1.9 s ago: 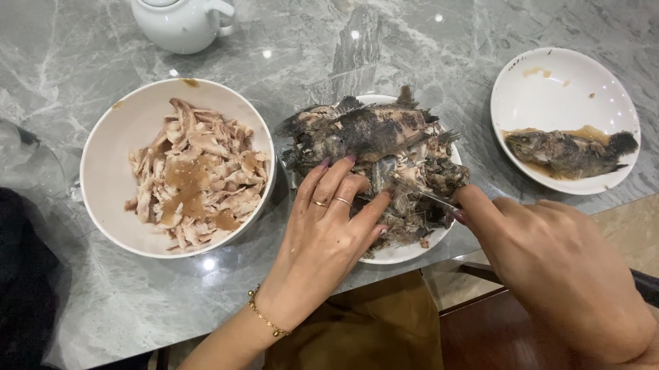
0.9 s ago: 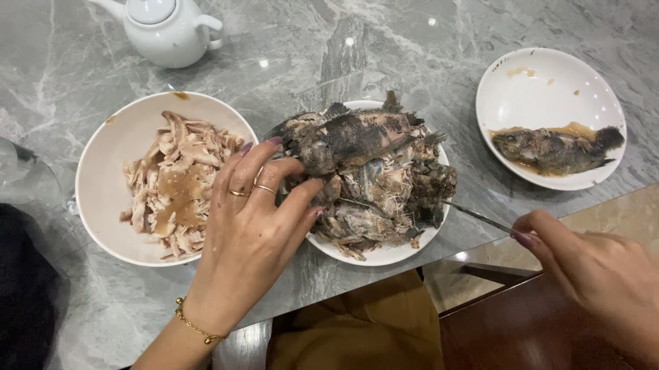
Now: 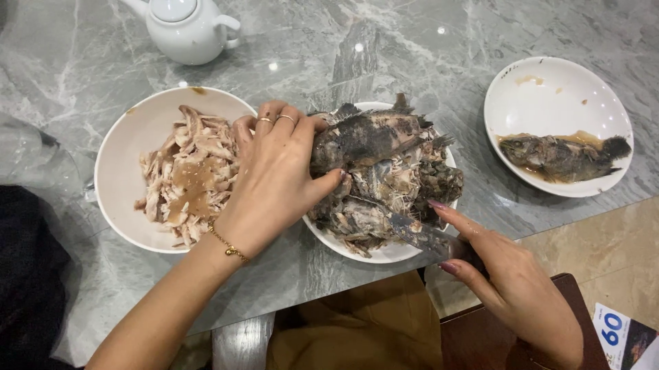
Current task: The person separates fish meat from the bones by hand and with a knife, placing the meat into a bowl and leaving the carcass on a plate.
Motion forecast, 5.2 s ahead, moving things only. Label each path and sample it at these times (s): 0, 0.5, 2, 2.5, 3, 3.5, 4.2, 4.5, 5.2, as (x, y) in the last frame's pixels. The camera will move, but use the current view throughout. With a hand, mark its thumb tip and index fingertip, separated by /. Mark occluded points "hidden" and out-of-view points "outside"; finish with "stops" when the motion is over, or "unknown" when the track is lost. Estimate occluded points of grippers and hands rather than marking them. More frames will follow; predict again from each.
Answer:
black-handled knife: (441, 245) (435, 247) (430, 139) (428, 133) (431, 130) (430, 127) (430, 125) (433, 122) (433, 137)
dark-skinned cooked fish: (369, 140) (367, 142) (378, 168) (378, 168) (384, 172) (384, 174) (385, 161) (390, 161) (391, 174)
left hand: (335, 176)/(314, 121) (338, 178)/(309, 126) (351, 194)/(354, 156) (353, 191)/(359, 156) (347, 194)/(358, 162) (340, 190)/(359, 164) (328, 164)/(347, 134) (345, 179)/(349, 147) (338, 197)/(350, 172)
right hand: (447, 264)/(443, 206) (443, 268)/(440, 212) (412, 179)/(396, 149) (414, 177)/(385, 146) (415, 173)/(382, 147) (418, 173)/(383, 153) (415, 166)/(387, 138) (419, 169)/(392, 140) (420, 174)/(390, 151)

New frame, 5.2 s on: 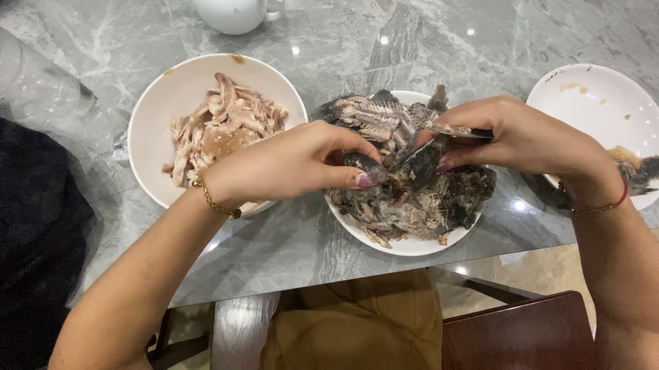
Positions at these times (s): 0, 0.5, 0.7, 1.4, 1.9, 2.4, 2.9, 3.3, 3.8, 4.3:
black-handled knife: (463, 132) (458, 131) (457, 133) (451, 138) (456, 137) (455, 142) (453, 142) (459, 132) (446, 148) (420, 234)
dark-skinned cooked fish: (417, 164) (415, 161) (412, 163) (405, 166) (406, 166) (407, 170) (405, 169) (413, 162) (415, 149) (415, 149)
left hand: (361, 182)/(374, 158) (327, 198)/(361, 150) (331, 204)/(357, 154) (341, 212)/(358, 175) (352, 214)/(352, 175) (351, 218)/(355, 186) (322, 219)/(347, 174) (343, 204)/(353, 156) (335, 201)/(342, 162) (344, 206)/(342, 165)
right hand: (445, 168)/(416, 142) (442, 166)/(414, 138) (439, 167)/(413, 140) (436, 171)/(406, 140) (439, 168)/(411, 139) (436, 173)/(407, 146) (434, 172)/(406, 144) (438, 164)/(411, 136) (469, 172)/(458, 126) (419, 220)/(397, 182)

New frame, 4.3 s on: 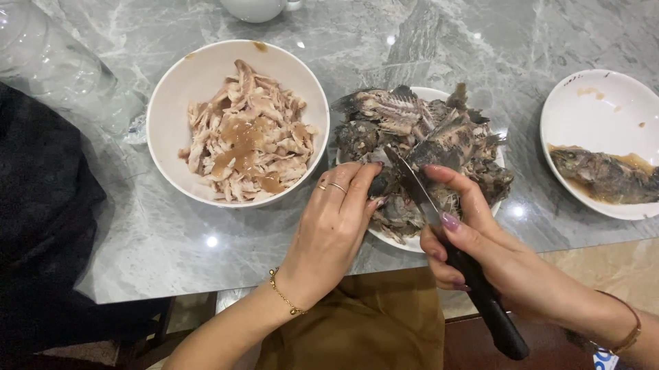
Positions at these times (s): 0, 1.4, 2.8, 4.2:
black-handled knife: (445, 236) (444, 233) (505, 233) (511, 243)
dark-skinned cooked fish: (445, 146) (445, 146) (445, 146) (467, 152)
left hand: (370, 204)/(373, 163) (379, 214)/(379, 175) (395, 179)/(393, 147) (437, 188)/(454, 124)
right hand: (446, 222)/(422, 183) (440, 212)/(427, 168) (526, 219)/(498, 174) (537, 235)/(511, 184)

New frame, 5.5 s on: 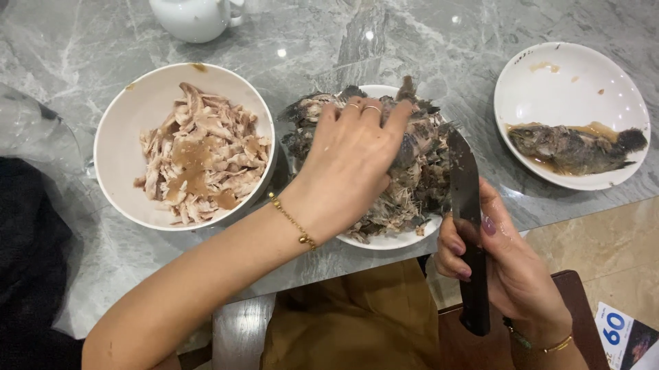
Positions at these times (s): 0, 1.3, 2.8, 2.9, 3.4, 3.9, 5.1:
black-handled knife: (468, 228) (465, 230) (400, 246) (403, 236) (403, 226) (409, 224) (433, 221)
dark-skinned cooked fish: (412, 142) (410, 135) (343, 145) (342, 143) (344, 149) (341, 146) (330, 150)
left hand: (372, 167)/(399, 95) (364, 149)/(403, 101) (360, 184)/(329, 118) (363, 186)/(329, 117) (362, 188)/(327, 116) (360, 187)/(328, 118) (346, 200)/(334, 131)
right hand: (488, 217)/(459, 174) (487, 217)/(453, 184) (410, 265)/(411, 190) (410, 258)/(411, 185) (409, 240)/(400, 182) (414, 239)/(403, 177) (450, 201)/(412, 185)

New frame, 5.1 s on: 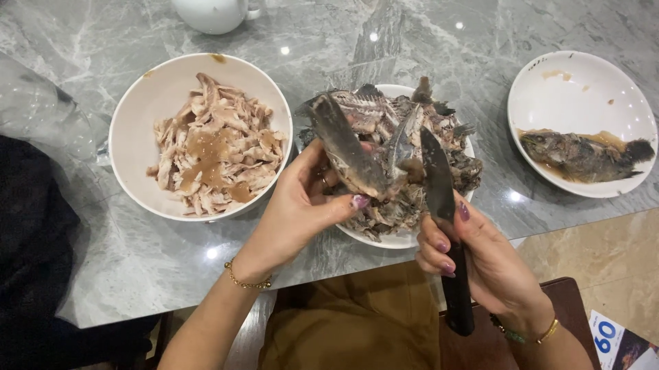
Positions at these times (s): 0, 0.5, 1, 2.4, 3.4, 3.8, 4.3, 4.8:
black-handled knife: (446, 224) (449, 234) (438, 228) (437, 227) (425, 226) (424, 227) (442, 220) (438, 233)
dark-skinned cooked fish: (348, 149) (353, 149) (363, 156) (344, 175) (335, 189) (328, 198) (323, 183) (341, 161)
left hand: (362, 200)/(350, 130) (369, 195)/(353, 130) (378, 202)/(346, 129) (371, 215)/(335, 135) (360, 230)/(325, 149) (356, 237)/(318, 154) (345, 223)/(310, 148) (359, 208)/(324, 137)
right hand: (464, 205)/(425, 187) (466, 221)/(417, 188) (451, 227)/(421, 185) (451, 200)/(431, 211) (439, 200)/(420, 203) (436, 200)/(419, 207) (451, 192)/(403, 177) (448, 231)/(421, 184)

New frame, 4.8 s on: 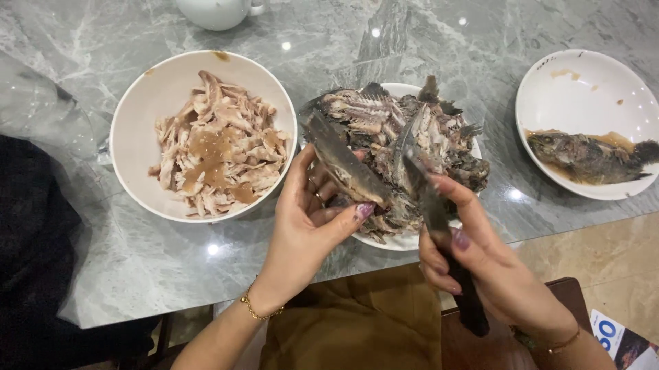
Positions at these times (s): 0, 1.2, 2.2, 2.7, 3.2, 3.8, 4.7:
black-handled knife: (443, 236) (425, 236) (418, 241) (430, 239) (433, 246) (429, 247) (428, 246)
dark-skinned cooked fish: (345, 162) (357, 155) (367, 162) (365, 158) (387, 151) stops
left hand: (363, 211)/(327, 137) (370, 209)/(337, 131) (378, 214)/(356, 140) (372, 213)/(351, 138) (388, 213)/(349, 134) (396, 219)/(358, 138) (384, 195)/(349, 123)
right hand: (453, 235)/(425, 186) (445, 260)/(419, 214) (419, 252)/(409, 192) (436, 235)/(411, 189) (444, 232)/(414, 189) (439, 235)/(415, 188) (445, 237)/(418, 189)

